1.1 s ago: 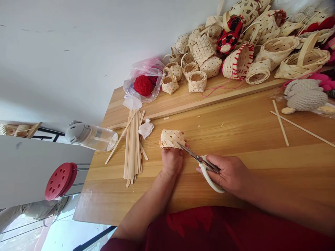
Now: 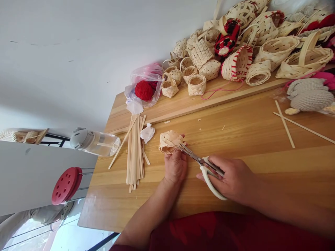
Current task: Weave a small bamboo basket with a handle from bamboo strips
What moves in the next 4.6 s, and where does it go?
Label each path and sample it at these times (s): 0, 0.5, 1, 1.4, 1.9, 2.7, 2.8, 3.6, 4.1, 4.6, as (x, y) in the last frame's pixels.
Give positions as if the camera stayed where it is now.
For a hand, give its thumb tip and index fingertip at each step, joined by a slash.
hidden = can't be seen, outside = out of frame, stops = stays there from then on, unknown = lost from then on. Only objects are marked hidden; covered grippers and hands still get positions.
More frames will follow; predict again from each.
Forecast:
small woven bamboo basket: (171, 142) (171, 143) (171, 145) (171, 144) (172, 144) (172, 144) (171, 142) (189, 145) (178, 139) (186, 141)
white-handled scissors: (204, 165) (204, 166) (205, 166) (205, 164) (205, 164) (207, 162) (209, 161) (209, 159) (214, 156) (209, 159)
left hand: (181, 144)/(177, 138) (182, 146)/(177, 136) (183, 145)/(176, 135) (184, 145)/(178, 139) (183, 145)/(181, 139) (185, 145)/(179, 138) (179, 142)/(175, 137) (183, 159)/(183, 135) (160, 140)/(174, 130) (181, 151)/(183, 132)
right hand: (201, 174)/(216, 175) (199, 176)/(215, 178) (200, 174)/(217, 175) (202, 171)/(217, 173) (202, 172)/(217, 173) (205, 169)/(219, 171) (205, 167)/(220, 170) (212, 160)/(218, 162) (210, 163)/(225, 167) (209, 163)/(221, 167)

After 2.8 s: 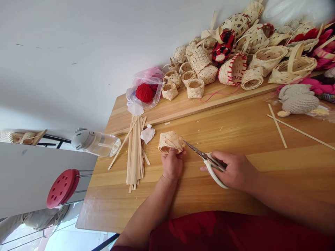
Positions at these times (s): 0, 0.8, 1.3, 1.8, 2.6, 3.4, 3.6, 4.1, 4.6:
small woven bamboo basket: (171, 142) (189, 144) (178, 139) (186, 141) (174, 140) (174, 141) (174, 141) (175, 142) (177, 144)
white-handled scissors: (207, 160) (208, 158) (212, 155) (208, 158) stops
left hand: (179, 141)/(176, 137) (183, 158)/(183, 135) (161, 139)/(174, 131) (181, 150)/(183, 133) (176, 146)/(169, 136) (177, 146)/(172, 136) (177, 146)/(171, 136) (179, 148)/(172, 137) (182, 150)/(177, 137)
right hand: (204, 166)/(218, 169) (210, 159)/(216, 161) (208, 162)/(223, 165) (208, 162)/(219, 166) (208, 166)/(224, 167) (211, 161)/(222, 164) (208, 165)/(224, 166) (209, 167)/(225, 166) (210, 166)/(222, 163)

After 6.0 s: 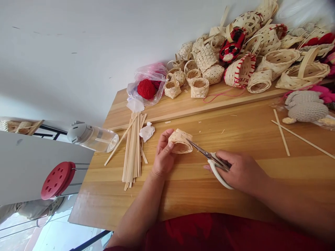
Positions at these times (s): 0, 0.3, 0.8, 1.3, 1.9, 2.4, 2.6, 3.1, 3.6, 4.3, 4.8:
left hand: (173, 142)/(172, 131) (187, 153)/(181, 133) (189, 152)/(177, 132) (189, 153)/(178, 130) (187, 153)/(177, 130) (177, 147)/(177, 130) (178, 147)/(177, 130) (182, 148)/(178, 131) (179, 147)/(179, 132) (170, 143)/(169, 134) (171, 144)/(168, 135)

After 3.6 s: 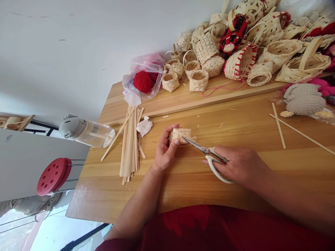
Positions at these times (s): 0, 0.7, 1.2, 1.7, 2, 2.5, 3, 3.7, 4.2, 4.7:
small woven bamboo basket: (181, 136) (174, 131) (175, 132) (179, 134) stops
left hand: (178, 140)/(177, 125) (168, 137)/(166, 127) (169, 137)/(166, 128) (176, 139)/(173, 129) (177, 140)/(175, 130) (178, 140)/(175, 130) (176, 139)/(171, 129) (177, 140)/(170, 129) (178, 142)/(174, 126) (178, 141)/(175, 128)
right hand: (208, 159)/(219, 162) (207, 162)/(223, 161) (206, 164)/(223, 163) (206, 161)/(221, 163) (204, 163)/(222, 164) (206, 159)/(219, 163) (207, 158)/(219, 161) (204, 164)/(222, 164) (203, 165)/(222, 167) (206, 160)/(221, 164)

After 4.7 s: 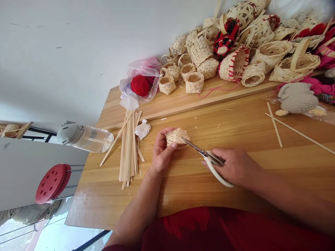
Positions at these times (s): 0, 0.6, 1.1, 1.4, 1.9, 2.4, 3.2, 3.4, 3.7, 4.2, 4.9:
small woven bamboo basket: (177, 137) (181, 140) (182, 142) (181, 142) (171, 136) (177, 137) (178, 139) (178, 140) stops
white-handled scissors: (207, 155) (207, 156) (208, 154) (209, 154) (208, 156) (207, 154) (208, 156) (208, 154) (207, 154) (211, 148) (210, 149)
left hand: (176, 144)/(172, 131) (180, 145)/(177, 131) (181, 146)/(179, 131) (179, 145)/(178, 131) (162, 138)/(164, 125) (171, 143)/(169, 129) (172, 145)/(173, 127) (173, 144)/(174, 128) (171, 142)/(174, 127) (166, 140)/(173, 129) (169, 140)/(169, 128)
right hand: (204, 161)/(219, 165) (202, 164)/(220, 163) (208, 159)/(220, 163) (209, 158)/(220, 163) (201, 167)/(220, 164) (202, 166)/(220, 163) (201, 167)/(221, 166) (202, 163)/(221, 163) (203, 161)/(220, 162) (208, 156)/(222, 156) (206, 159)/(222, 159)

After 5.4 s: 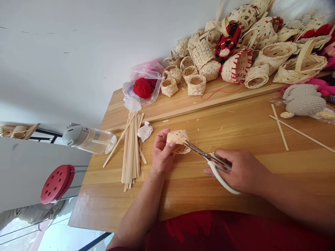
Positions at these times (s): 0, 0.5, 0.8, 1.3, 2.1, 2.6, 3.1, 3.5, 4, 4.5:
small woven bamboo basket: (178, 142) (179, 141) (180, 142) (181, 142) (179, 144) (180, 145) (181, 154) (187, 161) (198, 162) (205, 168)
white-handled scissors: (210, 160) (210, 158) (210, 159) (210, 158) (216, 145) (225, 134) (252, 137) (261, 145) stops
left hand: (174, 142)/(168, 131) (173, 142)/(168, 131) (176, 143)/(170, 132) (178, 144)/(172, 131) (170, 140)/(171, 131) (176, 144)/(173, 133) (180, 146)/(180, 142) (179, 143)/(194, 140) (177, 142)/(198, 135) (210, 184)/(197, 132)
right hand: (207, 170)/(225, 169) (205, 168)/(222, 169) (204, 169)/(223, 170) (204, 169)/(224, 170) (212, 152)/(228, 155) (230, 141)/(238, 143) (255, 142)/(262, 141) (221, 151)/(217, 142) (205, 140)/(196, 149) (250, 161)/(240, 165)

